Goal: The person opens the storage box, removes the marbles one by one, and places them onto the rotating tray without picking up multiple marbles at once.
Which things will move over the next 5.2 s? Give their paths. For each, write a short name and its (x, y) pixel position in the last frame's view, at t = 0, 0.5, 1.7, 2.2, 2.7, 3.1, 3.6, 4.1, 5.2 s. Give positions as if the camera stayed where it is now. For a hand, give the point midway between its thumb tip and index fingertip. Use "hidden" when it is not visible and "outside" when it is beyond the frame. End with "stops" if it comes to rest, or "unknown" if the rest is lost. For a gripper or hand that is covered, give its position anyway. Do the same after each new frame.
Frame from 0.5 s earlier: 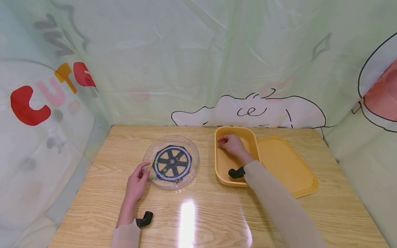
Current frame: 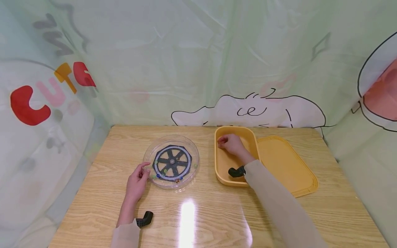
small glass marble: (219, 144) (219, 142) (208, 144) (194, 156) (181, 167) (178, 172) (178, 172) (178, 172) hidden
right hand: (227, 144) (227, 142) (217, 145) (202, 156) (190, 168) (185, 173) (186, 173) (187, 172) (202, 165)

